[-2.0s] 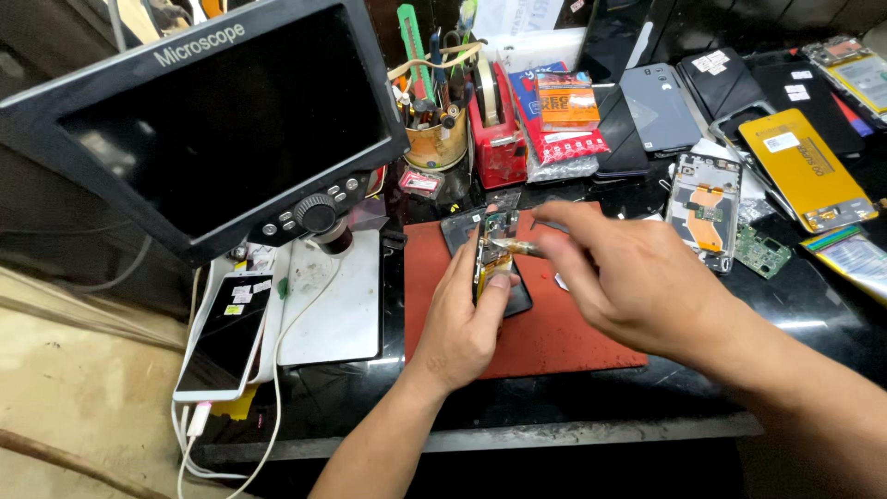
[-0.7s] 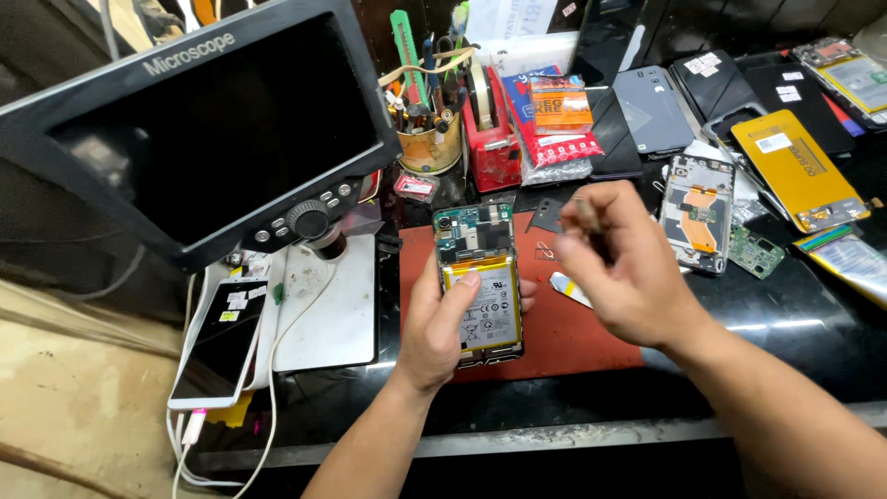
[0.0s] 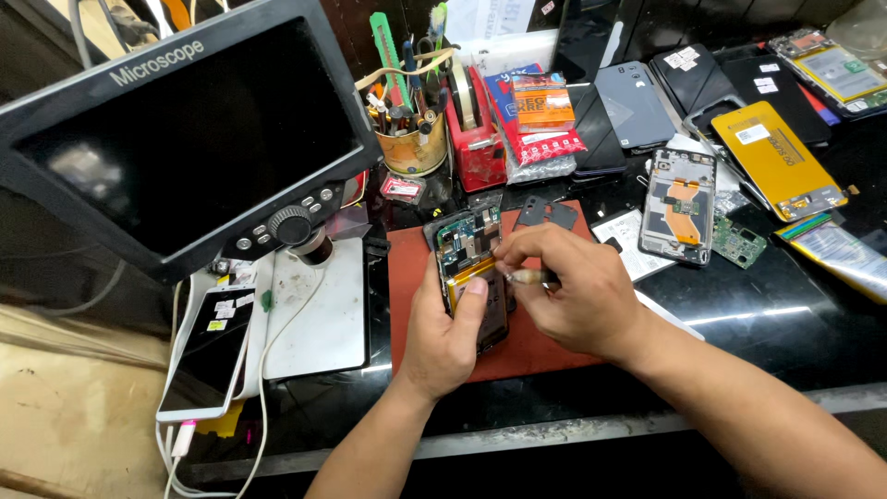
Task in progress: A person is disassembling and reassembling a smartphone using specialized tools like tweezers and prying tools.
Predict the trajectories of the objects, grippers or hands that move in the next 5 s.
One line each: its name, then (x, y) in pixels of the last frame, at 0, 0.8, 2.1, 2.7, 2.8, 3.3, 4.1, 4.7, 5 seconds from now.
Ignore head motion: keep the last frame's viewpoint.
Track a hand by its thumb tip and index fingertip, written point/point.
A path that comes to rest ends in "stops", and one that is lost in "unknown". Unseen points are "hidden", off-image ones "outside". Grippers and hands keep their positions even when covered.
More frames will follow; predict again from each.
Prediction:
opened smartphone with exposed board and battery: (471, 277) (477, 286) (443, 278) (442, 270) (442, 269) (454, 267) (459, 267) (479, 280) (478, 275)
dark-handled blade tool with taped tip: (538, 279) (589, 228) (549, 269) (558, 246) stops
silver metal tweezers: (665, 315) hidden hidden (610, 271) (618, 279) (633, 258) (497, 190) (524, 217) (522, 212)
left hand: (476, 286)/(479, 249) (483, 284)/(495, 256) (437, 263)/(430, 233) (438, 251)/(434, 229) (438, 250)/(435, 227) (453, 252)/(451, 234) (464, 262)/(460, 238) (481, 269)/(488, 250) (482, 266)/(486, 243)
right hand: (514, 261)/(507, 264) (531, 237)/(523, 207) (554, 288)/(542, 266) (619, 291)/(618, 268) (628, 297)/(621, 273) (639, 260)/(626, 238) (505, 188)/(497, 179) (534, 206)/(546, 207) (537, 206)/(546, 202)

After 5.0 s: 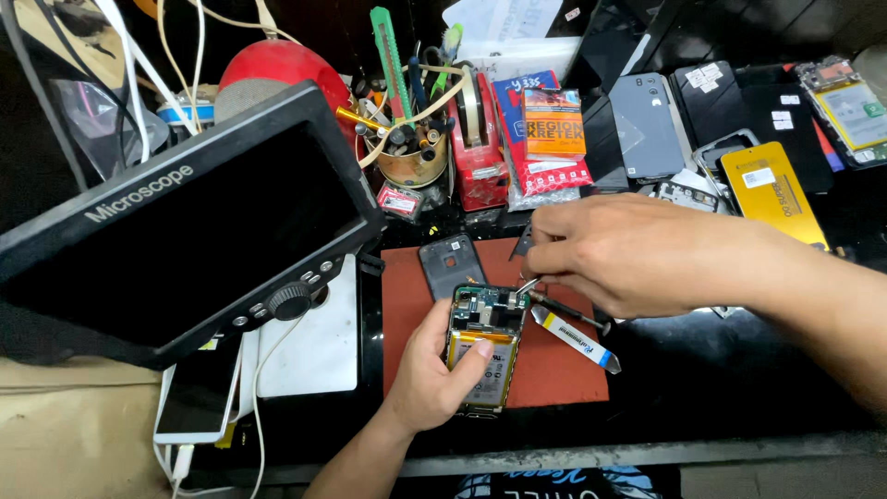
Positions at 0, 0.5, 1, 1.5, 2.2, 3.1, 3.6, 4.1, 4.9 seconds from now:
opened smartphone with exposed board and battery: (484, 347) (478, 344) (458, 330) (417, 316) (424, 330) (430, 329) (435, 326) (449, 334) (463, 330)
silver metal tweezers: (532, 283) (536, 277) (567, 296) (607, 276) (518, 331) (555, 310) (524, 331) (563, 275) (549, 289)
left hand: (489, 341)/(493, 310) (482, 340)/(486, 310) (461, 325)/(427, 264) (417, 308)/(373, 253) (421, 319)/(378, 256) (427, 322)/(390, 257) (432, 312)/(399, 252) (448, 326)/(414, 266) (461, 333)/(429, 289)
right hand: (550, 287)/(559, 283) (546, 280)/(550, 284) (523, 326)/(506, 268) (573, 268)/(567, 262) (537, 317)/(530, 315) (543, 302)/(546, 302) (539, 325)/(536, 320) (521, 286)/(516, 282) (504, 283)/(505, 286)

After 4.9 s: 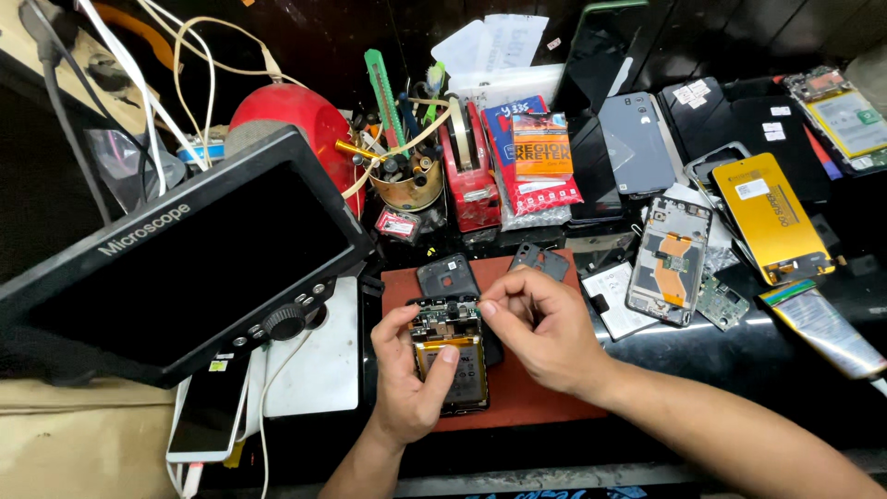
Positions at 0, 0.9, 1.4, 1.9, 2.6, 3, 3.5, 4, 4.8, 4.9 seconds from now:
silver metal tweezers: (529, 309) (538, 332) (539, 319) (540, 321) (537, 313) (527, 320) (515, 328) (515, 305) stops
left hand: (449, 354)/(417, 312) (454, 371)/(422, 354) (454, 368)/(428, 354) (457, 366)/(431, 349) (447, 357)/(421, 292) (429, 337)/(439, 297) (455, 339)/(427, 287) (461, 340)/(424, 290) (465, 340)/(436, 308) (465, 340)/(437, 310)
right hand: (486, 304)/(487, 307) (492, 324)/(493, 322) (493, 317)/(492, 315) (493, 317)/(489, 313) (486, 313)/(482, 301) (488, 309)/(485, 301) (473, 316)/(464, 292) (483, 311)/(474, 297) stops

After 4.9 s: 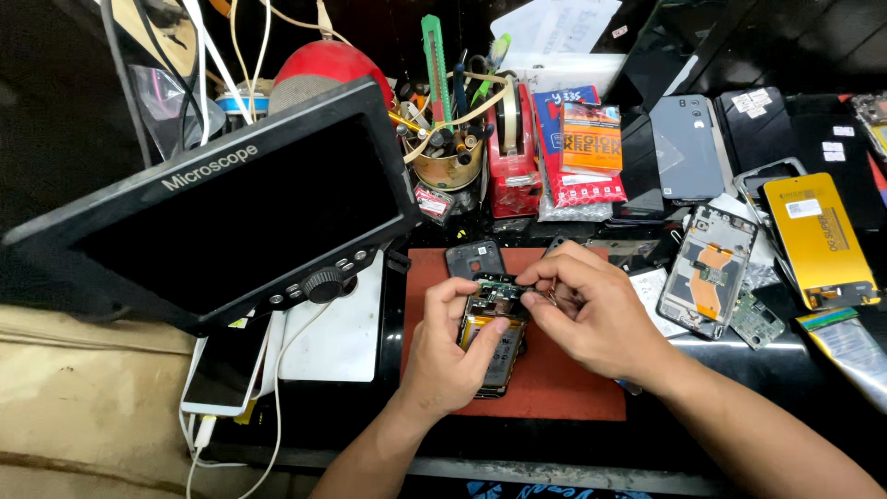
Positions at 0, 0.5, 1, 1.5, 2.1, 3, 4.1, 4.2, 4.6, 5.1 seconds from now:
opened smartphone with exposed board and battery: (493, 333) (497, 337) (498, 341) (498, 345) (498, 343) (497, 345) (495, 330) (497, 325) (503, 323) (521, 335)
silver metal tweezers: (564, 298) (562, 297) (565, 301) (566, 301) (571, 301) (570, 303) (562, 296) (561, 296) (569, 299) (601, 302)
left hand: (501, 324)/(475, 290) (502, 325)/(472, 294) (502, 327)/(474, 298) (503, 329)/(475, 298) (503, 326)/(479, 294) (504, 328)/(479, 299) (482, 313)/(474, 273) (481, 311)/(477, 274) (476, 295)/(493, 293) (521, 308)/(507, 290)
right hand: (527, 300)/(519, 285) (528, 298)/(520, 284) (529, 302)/(524, 290) (529, 305)/(524, 290) (531, 306)/(524, 296) (531, 306)/(524, 299) (523, 297)/(520, 295) (523, 296)/(523, 293) (535, 296)/(527, 290) (548, 300)/(548, 299)

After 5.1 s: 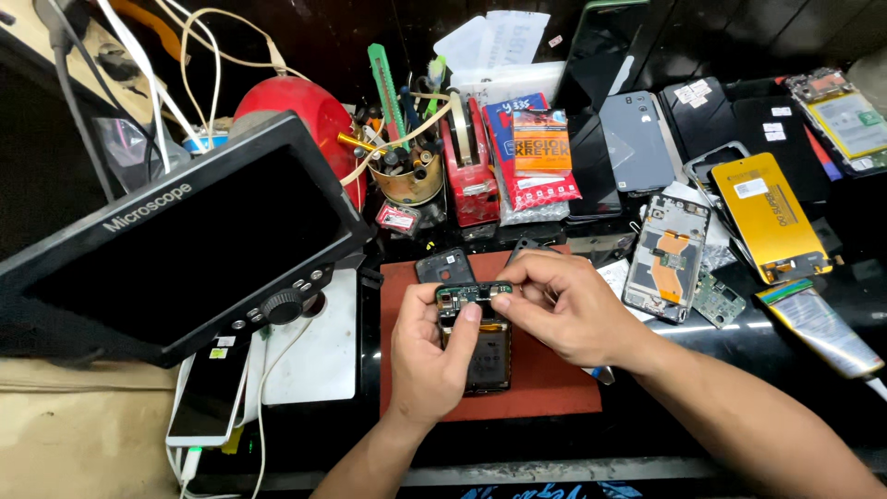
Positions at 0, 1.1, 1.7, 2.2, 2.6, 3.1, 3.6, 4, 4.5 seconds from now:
opened smartphone with exposed board and battery: (475, 335) (490, 321) (486, 328) (486, 318) (482, 322) (487, 332) (481, 328) (462, 319) (466, 315)
silver metal tweezers: (546, 295) hidden (560, 281) (549, 288) (541, 299) (553, 266) (549, 278) (540, 287) (538, 286)
left hand: (472, 310)/(460, 294) (494, 314)/(474, 292) (475, 297)/(467, 279) (481, 303)/(469, 292) (464, 304)/(466, 299) (457, 300)/(482, 279) (482, 303)/(489, 291) (455, 300)/(459, 293) (463, 299)/(460, 308)
right hand: (496, 299)/(498, 298) (520, 282)/(515, 288) (500, 293)/(515, 301) (498, 296)/(496, 292) (495, 302)/(496, 301) (499, 275)/(498, 282) (500, 287)/(494, 287) (495, 303)/(480, 284) (492, 296)/(484, 284)

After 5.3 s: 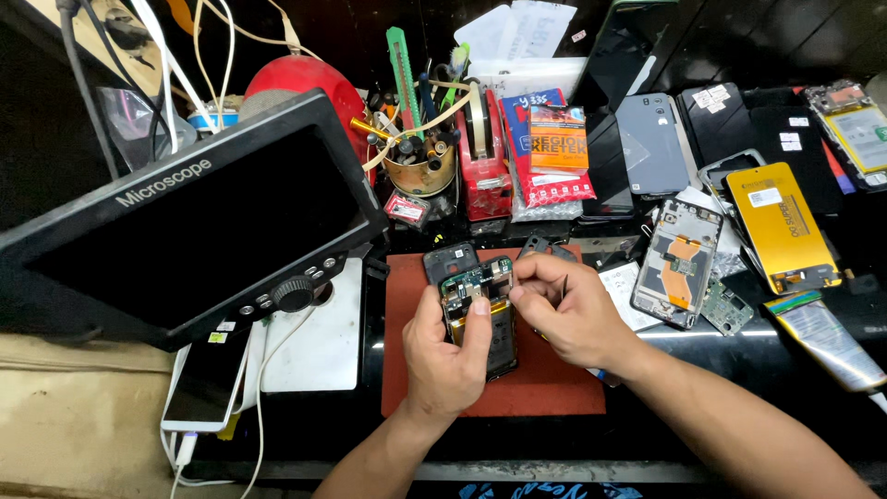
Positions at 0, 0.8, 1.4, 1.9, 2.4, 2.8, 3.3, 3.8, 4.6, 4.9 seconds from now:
opened smartphone with exposed board and battery: (481, 316) (455, 307) (474, 322) (482, 319) (478, 319) (483, 316) (466, 310) (465, 309) (442, 311) (450, 316)
dark-handled blade tool with taped tip: hidden (553, 315) (574, 317) (560, 311) (554, 311) (555, 310) (538, 296) (535, 295) (615, 178) (650, 89)
silver metal tweezers: (561, 290) (558, 377) stops
left hand: (481, 302)/(470, 307) (438, 278)/(444, 268) (476, 306)/(468, 304) (483, 310)/(473, 302) (481, 310)/(474, 306) (486, 315)/(480, 312) (470, 308)/(463, 305) (469, 307)/(463, 303) (442, 299)/(434, 292) (445, 303)/(434, 301)
right hand: (511, 290)/(504, 294) (543, 357)/(537, 340) (576, 326)/(572, 310) (569, 319)/(563, 308) (563, 320)/(557, 310) (552, 312)/(545, 300) (544, 305)/(523, 266) (545, 302)/(525, 273) (600, 193)/(598, 173) (601, 94)/(650, 83)

